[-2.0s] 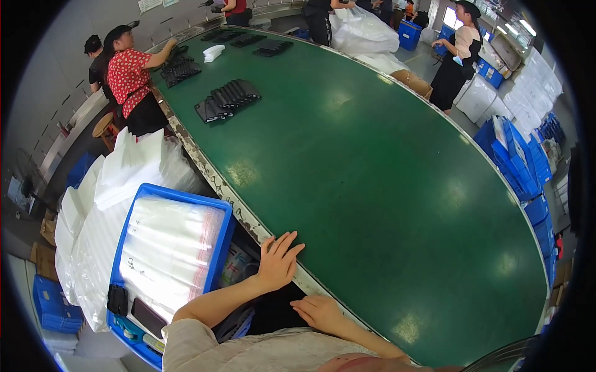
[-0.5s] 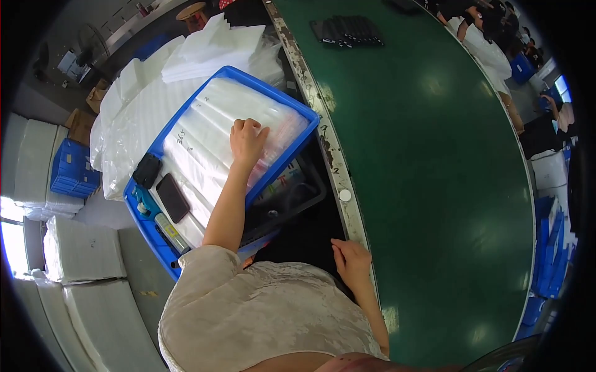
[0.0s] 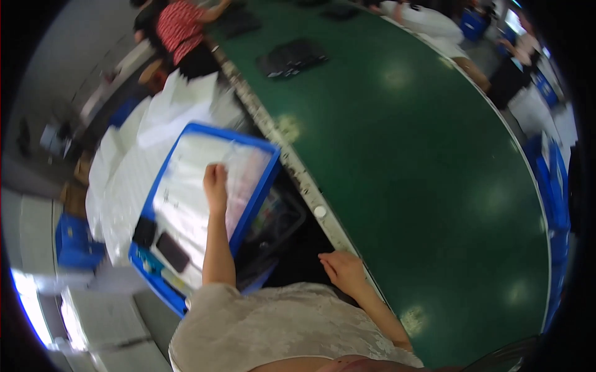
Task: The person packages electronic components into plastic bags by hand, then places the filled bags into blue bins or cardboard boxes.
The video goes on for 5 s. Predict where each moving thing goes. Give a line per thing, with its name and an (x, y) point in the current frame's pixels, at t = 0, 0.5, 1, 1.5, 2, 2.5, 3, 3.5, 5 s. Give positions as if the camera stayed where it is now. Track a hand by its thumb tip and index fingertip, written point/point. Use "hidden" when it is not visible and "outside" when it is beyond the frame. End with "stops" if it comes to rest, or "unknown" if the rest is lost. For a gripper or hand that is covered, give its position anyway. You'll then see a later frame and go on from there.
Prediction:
clear plastic bag: (223, 181) (336, 184) (346, 196) (340, 199) (336, 197) (333, 196) (334, 196) (332, 192) (348, 150)
left hand: (220, 165)/(223, 167) (367, 221)/(374, 210) (343, 216)/(355, 199) (341, 213)/(352, 199) (337, 211)/(348, 199) (335, 210)/(346, 197) (337, 207)/(348, 194) (332, 204)/(345, 185) (340, 161)/(349, 139)
right hand: (325, 259)/(323, 255) (323, 267)/(324, 261) (324, 265)/(325, 259) (319, 264)/(322, 258) (316, 262)/(317, 256) (313, 262)/(316, 257) (314, 260)/(318, 256) (311, 258)/(311, 252) (358, 135)/(360, 120)

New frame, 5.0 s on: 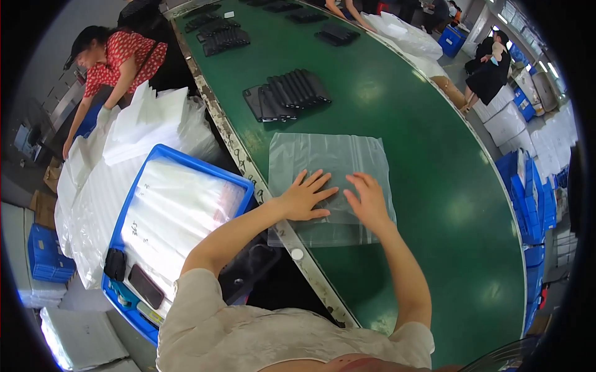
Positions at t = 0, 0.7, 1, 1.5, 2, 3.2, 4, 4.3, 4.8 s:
clear plastic bag: (330, 189) (331, 192) (333, 192) (363, 244) stops
black phone case: (318, 86) (311, 85) (313, 86) (310, 145) (343, 186) (365, 269) (320, 239) (309, 237) (305, 231)
white foam insert: hidden hidden hidden (313, 150) (362, 182) (411, 295) (330, 263) (314, 262) (311, 256)
left hand: (326, 214)/(336, 190) (329, 207)/(339, 184) (332, 206)/(340, 183) (310, 159)/(315, 158) (340, 193)/(343, 181) (312, 241)/(327, 234) (276, 246)/(285, 231) (276, 247)/(283, 231) (285, 247)/(289, 227)
right hand: (348, 192)/(350, 177) (315, 101)/(323, 92) (322, 98)/(330, 91) (332, 163)/(332, 151) (357, 207)/(375, 193) (430, 307)/(437, 275) (328, 253)/(338, 245) (311, 253)/(321, 242) (312, 247)/(316, 237)

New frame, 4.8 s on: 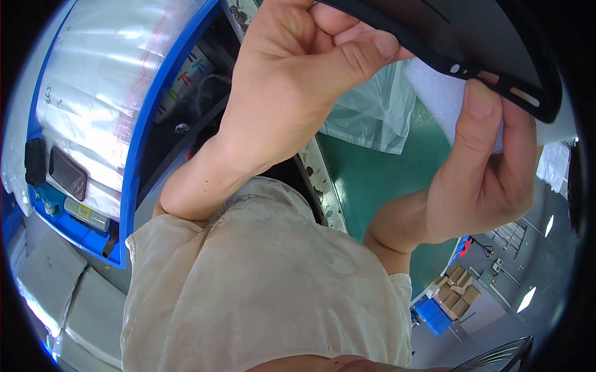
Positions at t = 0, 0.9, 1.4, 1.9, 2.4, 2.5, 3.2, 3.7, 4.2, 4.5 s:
black phone case: (470, 46) (455, 21) outside (289, 11) outside outside (305, 8) (347, 18) (452, 16) outside
white foam insert: (449, 102) (435, 83) (431, 15) (291, 10) (282, 0) (277, 4) (300, 10) (343, 18) (447, 15) hidden
roll of sticker labels: (87, 214) (87, 214) (87, 214) (87, 214) (87, 214) (87, 214) (79, 234) (92, 214) (82, 208) (82, 208)
left hand: (390, 51)/(405, 17) (390, 68)/(394, 22) (318, 23)/outside (289, 66)/(270, 31) (177, 112)/(154, 97) (95, 168)/(81, 172) (60, 239)/(53, 245) (62, 207)/(55, 206) (164, 26)/(180, 8) outside
right hand: (490, 93)/(487, 75) (474, 63)/(471, 54) (425, 27)/(446, 7) (306, 20)/outside (303, 20)/(303, 9) (299, 17)/(300, 12) (323, 24)/(325, 17) (360, 35)/(360, 25) (456, 31)/(459, 28) outside

